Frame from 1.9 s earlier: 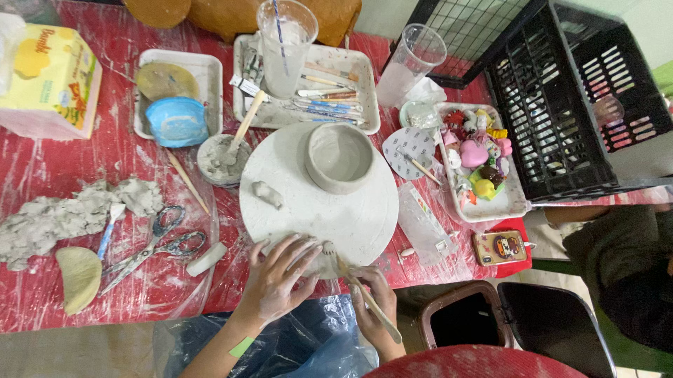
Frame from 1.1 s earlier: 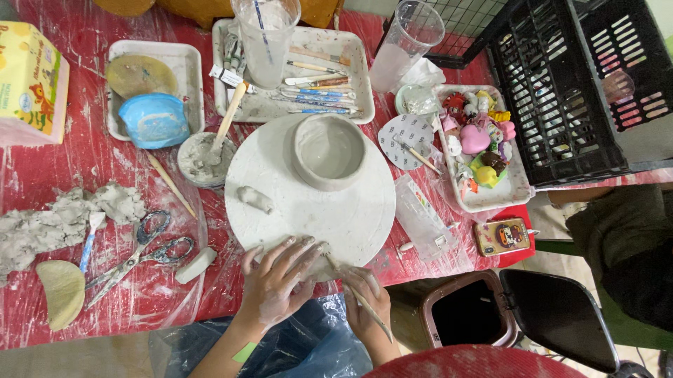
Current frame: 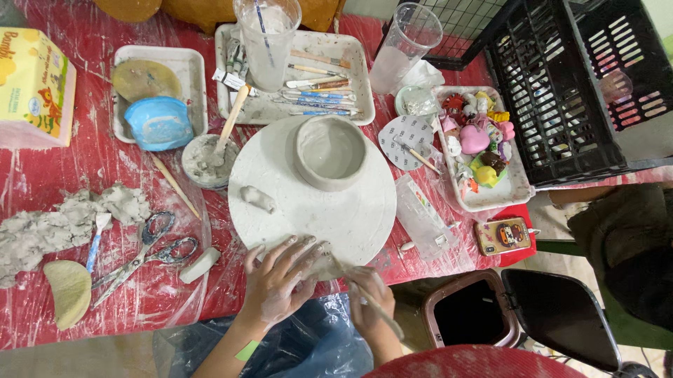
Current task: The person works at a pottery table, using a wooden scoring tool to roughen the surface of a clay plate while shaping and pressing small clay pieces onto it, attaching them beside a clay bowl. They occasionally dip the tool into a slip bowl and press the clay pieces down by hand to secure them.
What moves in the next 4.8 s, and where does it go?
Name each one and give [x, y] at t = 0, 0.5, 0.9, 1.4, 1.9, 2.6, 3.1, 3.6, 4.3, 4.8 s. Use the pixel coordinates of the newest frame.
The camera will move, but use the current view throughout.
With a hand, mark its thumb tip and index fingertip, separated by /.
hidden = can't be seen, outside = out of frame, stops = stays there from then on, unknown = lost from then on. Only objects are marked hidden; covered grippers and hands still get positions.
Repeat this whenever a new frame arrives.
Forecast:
wooden scoring tool: [367, 297] [370, 288] [361, 284] [335, 251] [364, 259] [316, 239] [367, 245] [336, 248] [369, 254] [366, 258]
left hand: [313, 276]/[319, 249] [301, 273]/[310, 248] [301, 273]/[308, 252] [300, 272]/[303, 255] [298, 270]/[305, 252] [297, 270]/[300, 254] [297, 269]/[307, 250] stops
right hand: [353, 278]/[349, 273] [351, 277]/[351, 270] [343, 273]/[343, 267] [334, 250]/[336, 248] [346, 257]/[346, 256] [315, 246]/[317, 240] [351, 245]/[350, 242] [325, 252]/[326, 244] [352, 252]/[350, 250] [349, 254]/[348, 253]

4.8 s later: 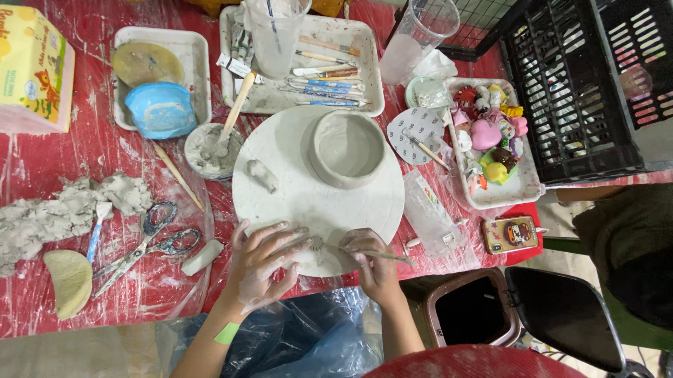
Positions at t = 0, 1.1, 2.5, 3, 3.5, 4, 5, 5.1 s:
wooden scoring tool: [370, 253] [369, 246] [339, 245] [329, 250] [383, 229] [360, 209] [353, 202] [353, 202]
right hand: [353, 249]/[352, 247] [353, 243]/[350, 242] [337, 263]/[334, 242] [338, 263]/[331, 243] [373, 238]/[361, 228] [350, 214]/[346, 205] [338, 213]/[338, 206] [339, 212]/[338, 205]

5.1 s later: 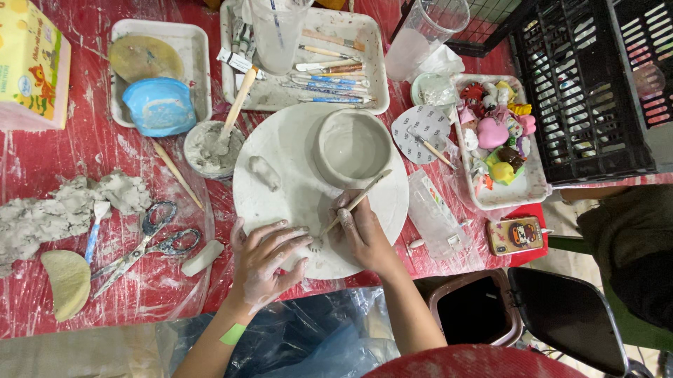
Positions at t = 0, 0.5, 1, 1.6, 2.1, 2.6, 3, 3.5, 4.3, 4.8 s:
wooden scoring tool: [355, 202] [355, 203] [361, 213] [362, 217] [365, 216] [358, 233] [328, 261] [369, 228] stops
right hand: [341, 212]/[340, 204] [342, 212]/[341, 205] [343, 222]/[349, 216] [343, 226]/[348, 219] [346, 224]/[352, 217] [333, 236]/[342, 229] [318, 252]/[321, 244] [345, 233]/[353, 226] stops

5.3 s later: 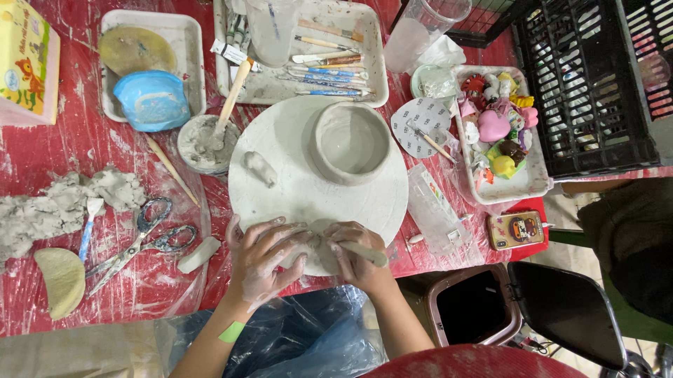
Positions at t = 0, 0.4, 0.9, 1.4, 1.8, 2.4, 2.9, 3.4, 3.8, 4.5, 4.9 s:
wooden scoring tool: [355, 249] [353, 248] [352, 222] [343, 228] [325, 189] [310, 186] [309, 189] [305, 190] [316, 185] [352, 193] [348, 195]
left hand: [308, 253]/[308, 238] [305, 253]/[307, 238] [307, 254]/[300, 239] [310, 254]/[304, 236] [309, 254]/[306, 233] [310, 253]/[308, 233] [310, 254]/[308, 234] [309, 255]/[307, 233] [308, 254]/[308, 233] [315, 256]/[311, 233] [321, 261]/[313, 233]
right hand: [330, 242]/[339, 240] [329, 242]/[336, 239] [332, 229]/[334, 225] [328, 236]/[326, 229] [316, 206]/[307, 188] [305, 202]/[296, 191] [303, 203]/[294, 194] [301, 207]/[299, 201] [310, 203]/[307, 196] [337, 206]/[338, 197] [332, 209]/[335, 200]

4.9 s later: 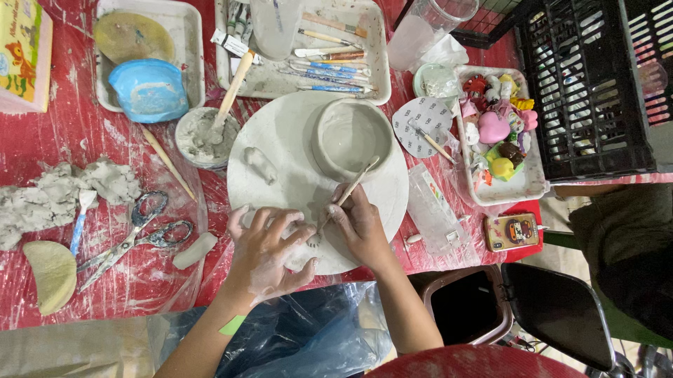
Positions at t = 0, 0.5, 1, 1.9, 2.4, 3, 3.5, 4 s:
wooden scoring tool: [347, 193] [352, 190] [335, 196] [339, 191] [318, 188] [345, 192] [352, 190] [359, 202]
right hand: [331, 207]/[334, 198] [337, 202]/[339, 192] [323, 213]/[328, 200] [327, 201]/[324, 192] [311, 205]/[309, 197] [331, 205]/[330, 199] [336, 203]/[336, 196] [342, 208]/[342, 199]

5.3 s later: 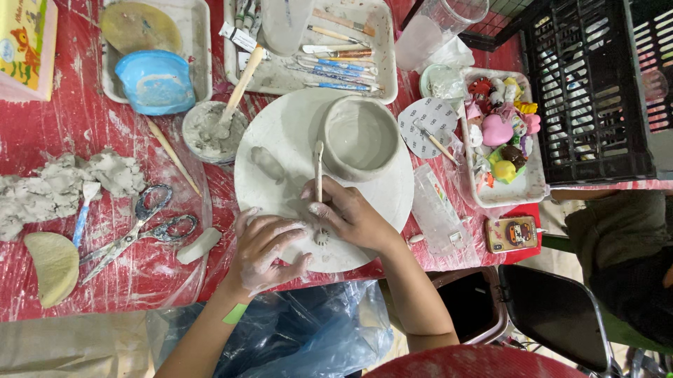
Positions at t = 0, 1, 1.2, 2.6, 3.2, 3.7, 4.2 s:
wooden scoring tool: [319, 187] [315, 187] [315, 189] [419, 247] [403, 252] [393, 253] [389, 251]
left hand: [309, 252]/[302, 233] [309, 250]/[302, 233] [309, 251]/[302, 232] [292, 272]/[294, 232] [283, 299]/[286, 259] [270, 261]/[276, 237] [274, 261]/[279, 236]
right hand: [313, 207]/[307, 195] [308, 208]/[307, 198] [308, 208]/[309, 199] [397, 225]/[413, 228] [388, 230]/[401, 234] [377, 228]/[388, 230] [376, 228]/[385, 229]

